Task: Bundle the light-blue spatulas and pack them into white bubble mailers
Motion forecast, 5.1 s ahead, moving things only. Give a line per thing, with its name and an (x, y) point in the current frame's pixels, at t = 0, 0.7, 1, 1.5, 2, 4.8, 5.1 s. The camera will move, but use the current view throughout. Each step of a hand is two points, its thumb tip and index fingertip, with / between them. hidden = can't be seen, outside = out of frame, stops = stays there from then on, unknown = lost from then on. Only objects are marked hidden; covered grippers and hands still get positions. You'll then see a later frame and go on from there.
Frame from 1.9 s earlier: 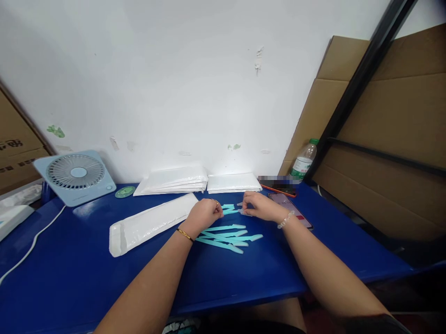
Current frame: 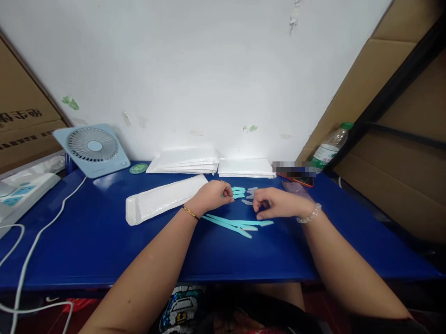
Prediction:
bunch of light-blue spatulas: (234, 206) (232, 199) (234, 200) (236, 198) (238, 197) (226, 196) (233, 196)
left hand: (233, 201)/(230, 199) (225, 194)/(224, 197) (230, 200)/(229, 199) (231, 214)/(231, 214) (228, 200)/(228, 202) outside/(259, 323) (222, 203)/(222, 200)
right hand: (259, 218)/(258, 213) (254, 196)/(256, 197) (251, 217)/(252, 213) (247, 211)/(249, 212) (251, 202)/(254, 204) (266, 206)/(264, 206) (257, 208)/(255, 206)

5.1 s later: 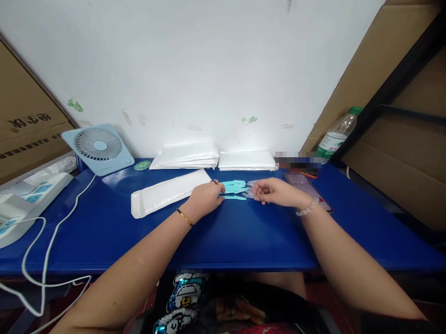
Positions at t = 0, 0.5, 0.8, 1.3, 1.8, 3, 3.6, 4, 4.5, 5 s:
left hand: (221, 196)/(222, 193) (221, 196)/(219, 198) (222, 196)/(220, 198) (228, 208)/(225, 210) (221, 191)/(220, 193) (223, 188)/(221, 193) (222, 192)/(220, 193) (220, 190)/(218, 194) (218, 189)/(220, 192) (227, 198)/(227, 200)
right hand: (256, 199)/(255, 198) (253, 194)/(254, 195) (252, 194)/(252, 194) (249, 208)/(249, 208) (254, 198)/(253, 199) (248, 181)/(249, 186) (254, 191)/(255, 193) (249, 195)/(253, 197) (255, 187)/(250, 189) (251, 195)/(251, 198)

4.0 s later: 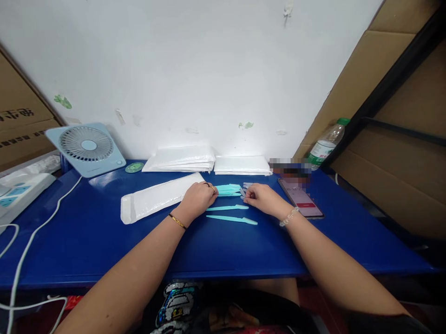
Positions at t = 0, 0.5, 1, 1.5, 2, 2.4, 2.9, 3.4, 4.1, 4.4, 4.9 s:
left hand: (216, 195)/(214, 198) (214, 194)/(216, 197) (223, 203)/(223, 206) (213, 191)/(213, 195) (214, 188)/(214, 193) (216, 189)/(215, 194) (217, 197)/(217, 193) (214, 195)/(213, 198) (214, 192)/(213, 194) (216, 193)/(214, 195) (215, 191)/(214, 186)
right hand: (246, 200)/(250, 202) (251, 192)/(246, 194) (248, 200)/(248, 204) (247, 194)/(250, 195) (250, 194)/(251, 195) (245, 193)/(245, 194) (264, 187)/(263, 188) (256, 190)/(255, 192) (252, 192)/(250, 195) (249, 194)/(247, 196) (248, 192)/(250, 192)

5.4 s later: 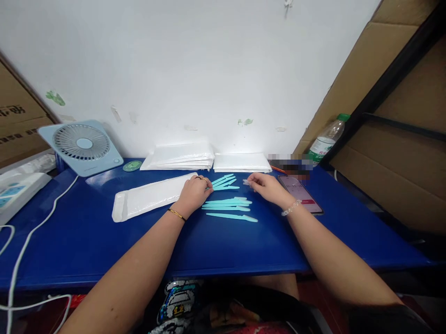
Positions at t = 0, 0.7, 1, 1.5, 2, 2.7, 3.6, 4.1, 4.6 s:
left hand: (212, 190)/(210, 190) (214, 186)/(213, 187) (218, 193)/(216, 194) (213, 189)/(211, 191) (213, 184)/(210, 191) (215, 184)/(214, 189) (218, 185)/(217, 188) (218, 182)/(217, 183) (225, 193)/(223, 196)
right hand: (249, 183)/(249, 185) (248, 178)/(247, 180) (248, 187)/(246, 188) (260, 189)/(261, 191) (253, 182)/(251, 184) (247, 186)/(244, 188) (252, 190)/(251, 190) (254, 179)/(253, 181) (246, 192)/(245, 193)

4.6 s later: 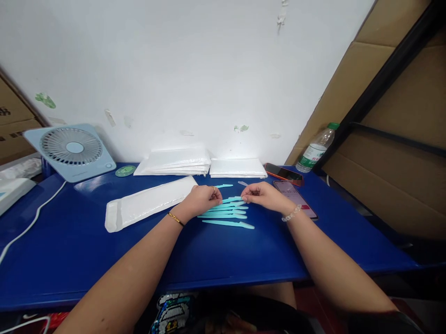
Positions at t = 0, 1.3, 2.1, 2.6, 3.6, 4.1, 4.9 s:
bunch of light-blue spatulas: (226, 212) (226, 212) (230, 210) (239, 232) (256, 228) (263, 213) (281, 194)
white bubble mailer: (150, 203) (150, 203) (150, 203) (150, 203) (156, 200) (177, 179) (204, 206)
left hand: (221, 200)/(219, 202) (215, 192)/(212, 193) (228, 226)/(225, 195) (231, 234)/(230, 226) (169, 196)/(158, 181) (175, 180)/(171, 174) (207, 216)/(218, 194)
right hand: (243, 198)/(242, 199) (246, 189)/(245, 192) (237, 226)/(229, 196) (242, 236)/(238, 227) (237, 218)/(235, 222) (239, 210)/(241, 198) (258, 187)/(263, 194)

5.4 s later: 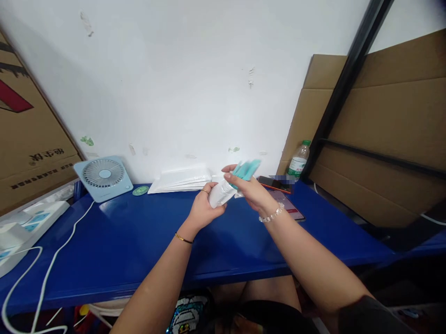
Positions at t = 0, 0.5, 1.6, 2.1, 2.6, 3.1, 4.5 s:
white bubble mailer: (220, 193) (207, 201) (186, 170) stops
white bubble mailer: hidden hidden (226, 180) (228, 177) (197, 194) (176, 173) (149, 214)
left hand: (225, 206)/(220, 188) (204, 199)/(216, 187) (167, 189)/(168, 189) (205, 188)/(196, 184) (183, 179)/(171, 172) (171, 153)/(161, 140) (212, 201)/(212, 203)
right hand: (225, 175)/(224, 172) (213, 179)/(205, 157) (225, 185)/(224, 178) (243, 183)/(241, 179) (225, 224)/(223, 194) (220, 217)/(216, 202) (232, 201)/(234, 201)

